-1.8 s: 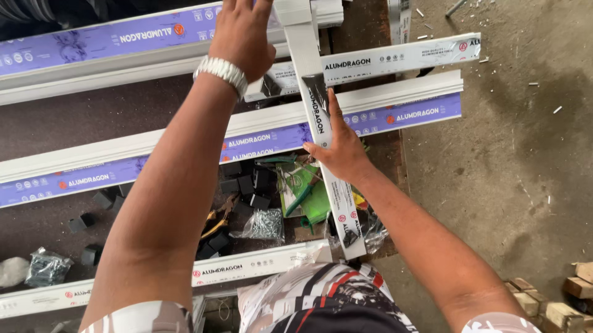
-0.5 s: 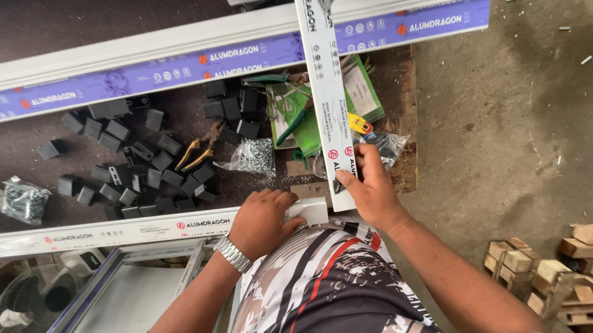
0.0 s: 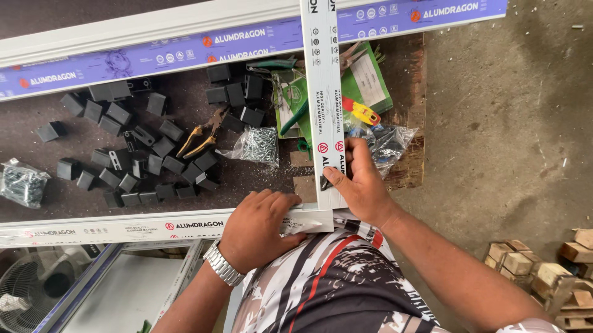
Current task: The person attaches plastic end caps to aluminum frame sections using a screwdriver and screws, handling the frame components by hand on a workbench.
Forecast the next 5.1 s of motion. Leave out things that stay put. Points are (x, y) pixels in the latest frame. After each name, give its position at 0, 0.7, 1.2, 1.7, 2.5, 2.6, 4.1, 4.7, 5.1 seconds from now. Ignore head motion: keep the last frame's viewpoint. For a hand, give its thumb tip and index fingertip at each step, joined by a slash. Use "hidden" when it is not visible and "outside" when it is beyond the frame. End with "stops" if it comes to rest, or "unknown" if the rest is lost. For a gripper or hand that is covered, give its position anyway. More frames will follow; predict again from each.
short white aluminum profile: (322, 46) (316, 51) (328, 43) (325, 39) (325, 43) (327, 46) (322, 38) (319, 34) (316, 43)
long white aluminum profile: (158, 228) (147, 225) (158, 216) (159, 222) (153, 229) (153, 228) (144, 232) (153, 222) (147, 221)
left hand: (305, 237)/(296, 201) (298, 234)/(296, 194) (280, 222)/(287, 202) (277, 227)/(286, 205) (275, 232)/(284, 208) (274, 231)/(281, 208) (278, 233)/(288, 207) (288, 226)/(293, 198) (284, 222)/(291, 200)
right hand: (327, 169)/(334, 148) (314, 169)/(315, 147) (316, 156)/(320, 131) (317, 155)/(320, 127) (318, 160)/(320, 131) (319, 161)/(322, 135) (308, 156)/(307, 131) (308, 155)/(315, 127) (311, 134)/(315, 110)

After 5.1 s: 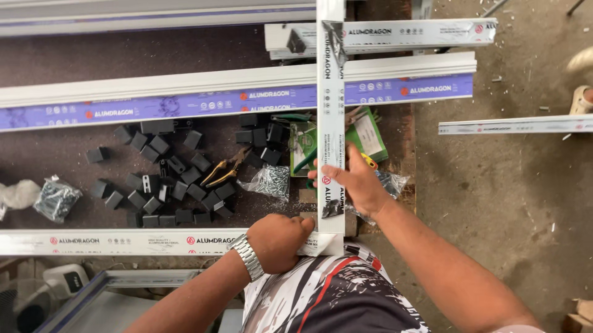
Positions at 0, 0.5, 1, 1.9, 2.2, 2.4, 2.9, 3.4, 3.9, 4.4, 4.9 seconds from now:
short white aluminum profile: (331, 97) (333, 98) (335, 100) (343, 92) (345, 96) (345, 92) (342, 96) (340, 95) (341, 111) (344, 120) (342, 111)
long white aluminum profile: (167, 242) (182, 239) (188, 240) (198, 224) (197, 222) (195, 223) (195, 223) (196, 229) (210, 207) (214, 203) (212, 211)
left hand: (294, 251)/(301, 230) (298, 245)/(308, 223) (300, 243)/(311, 223) (304, 240)/(314, 215) (303, 238)/(317, 214) (301, 239)/(317, 216) (302, 241)/(318, 217) (306, 246)/(309, 222) (298, 223)/(303, 208) (297, 222)/(303, 205) (301, 239)/(294, 212)
right hand: (323, 171)/(326, 150) (323, 161)/(330, 139) (325, 162)/(332, 141) (336, 150)/(341, 117) (340, 153)/(344, 119) (339, 155)/(343, 122) (337, 158)/(341, 127) (336, 156)/(339, 126) (334, 155)/(341, 124) stops

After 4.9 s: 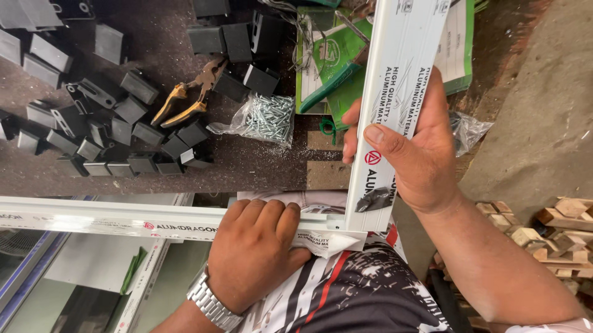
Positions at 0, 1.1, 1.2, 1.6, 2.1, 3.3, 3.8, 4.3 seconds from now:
short white aluminum profile: (411, 28) outside outside outside outside outside outside outside
long white aluminum profile: (153, 222) (132, 240) (132, 246) (124, 259) (102, 293) outside (89, 290) (92, 290)
left hand: (304, 253)/(294, 214) (273, 243)/(281, 229) (271, 246)/(281, 231) (267, 260)/(278, 236) (268, 284)/(273, 257) (285, 322)/(286, 282) (281, 286)/(293, 254) (283, 283)/(297, 255)
right hand: (374, 129)/(396, 67) (370, 135)/(364, 93) (370, 135)/(364, 93) (374, 142)/(365, 99) (391, 145)/(373, 108) (376, 149)/(366, 118) (353, 139)/(352, 120) (345, 140)/(343, 118)

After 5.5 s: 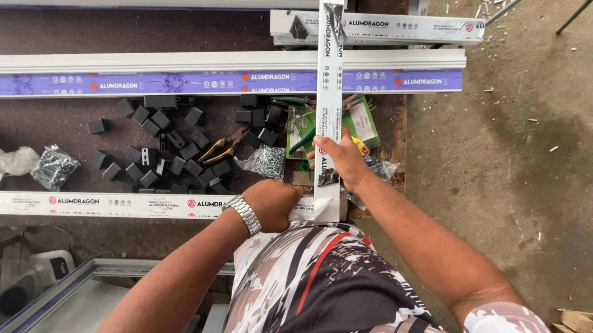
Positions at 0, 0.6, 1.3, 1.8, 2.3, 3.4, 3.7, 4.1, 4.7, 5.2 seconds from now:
short white aluminum profile: (330, 79) (327, 71) (331, 62) (338, 70) (337, 78) (345, 65) (343, 54) (342, 43) (337, 44) (329, 27)
long white aluminum profile: (162, 205) (138, 196) (92, 183) (209, 192) (186, 197) (192, 181) (200, 177) (209, 172) (217, 170) (227, 164)
red and yellow screwdriver: (359, 145) (359, 145) (359, 145) (344, 136) (335, 217) (331, 224) (331, 225) (291, 211) (252, 193) (247, 186)
left hand: (282, 217)/(292, 201) (285, 212)/(289, 197) (281, 210)/(289, 188) (271, 201)/(279, 179) (272, 212)/(279, 178) (291, 210)/(346, 178) (295, 209)/(350, 174) (294, 201)/(349, 172) (293, 195)/(344, 174) (294, 196)/(335, 174)
right hand: (318, 138)/(324, 130) (356, 164)/(342, 148) (347, 173)/(358, 159) (345, 151)/(356, 145) (307, 212)/(316, 204) (300, 212)/(319, 205) (301, 211)/(308, 212) (260, 206)/(272, 195) (232, 187)/(240, 155) (231, 175)/(257, 155)

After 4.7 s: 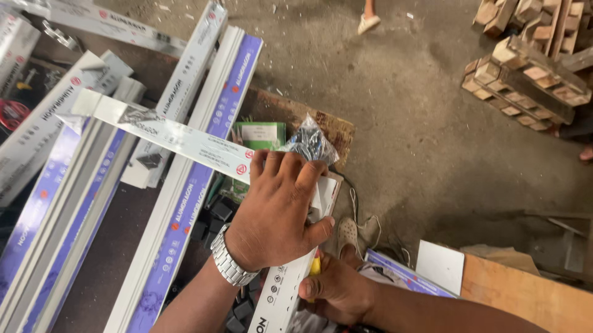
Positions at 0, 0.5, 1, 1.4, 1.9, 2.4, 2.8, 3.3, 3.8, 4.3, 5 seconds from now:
short white aluminum profile: (187, 142) (167, 146) (203, 154) (222, 157) (226, 152) (218, 152) (207, 151) (208, 150) (207, 148) (202, 148) (190, 154)
long white aluminum profile: (281, 296) (279, 281) (279, 317) (285, 328) (286, 326) (286, 325) (283, 330) (282, 332) (280, 331) (281, 331) outside
red and yellow screwdriver: (316, 262) (310, 260) (320, 273) (374, 235) (421, 248) (418, 249) (414, 247) (414, 245) (411, 247) (412, 247) (392, 223)
left hand: (328, 222)/(319, 164) (329, 222)/(317, 174) (338, 205)/(320, 180) (349, 200)/(332, 178) (351, 201)/(338, 182) (349, 197)/(332, 185) (343, 199)/(333, 189) (344, 200)/(333, 189) (343, 203)/(333, 191) (342, 205)/(334, 192) (342, 212)/(330, 198)
right hand: (303, 284)/(273, 262) (293, 274)/(281, 237) (308, 290)/(278, 260) (370, 263)/(371, 237) (435, 268)/(439, 237) (431, 276)/(435, 252) (434, 272)/(447, 247) (437, 266)/(441, 245) (430, 265)/(425, 242) (436, 265)/(432, 238) (368, 248)/(374, 235)

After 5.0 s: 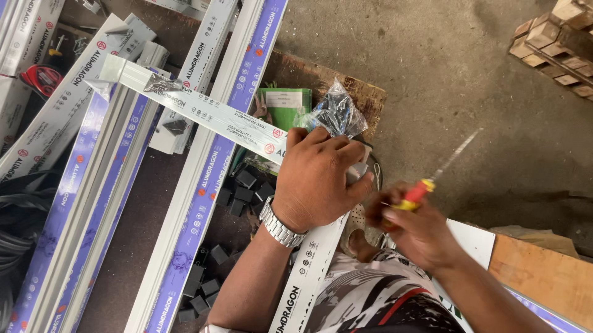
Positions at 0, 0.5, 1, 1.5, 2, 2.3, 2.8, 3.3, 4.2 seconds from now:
short white aluminum profile: (208, 113) (217, 112) (246, 118) (254, 123) (243, 109) (242, 93) (276, 101) (262, 102) (294, 84)
long white aluminum profile: (298, 296) (294, 291) (323, 282) (328, 289) outside stops
red and yellow screwdriver: (417, 192) (372, 172) (384, 173) (376, 183) (383, 142) (311, 93) (336, 89) (337, 102) (386, 52)
long aluminum profile with purple film: (63, 208) (63, 208) (63, 208) (63, 208) (63, 208) (63, 208) (63, 208) (86, 186) (99, 196)
left hand: (368, 177)/(355, 163) (364, 158)/(345, 152) (355, 145)/(342, 154) (373, 145)/(350, 141) (340, 159)/(343, 134) (333, 149)/(317, 115) (253, 141)/(219, 128) (158, 104)/(131, 87) (200, 145)/(173, 101)
right hand: (389, 218)/(396, 205) (349, 195)/(350, 178) (363, 192)/(362, 178) (356, 195)/(358, 187) (370, 152)/(377, 144) (311, 114)/(312, 106) (345, 114)/(336, 100) (333, 124)/(338, 114) (387, 84)/(393, 71)

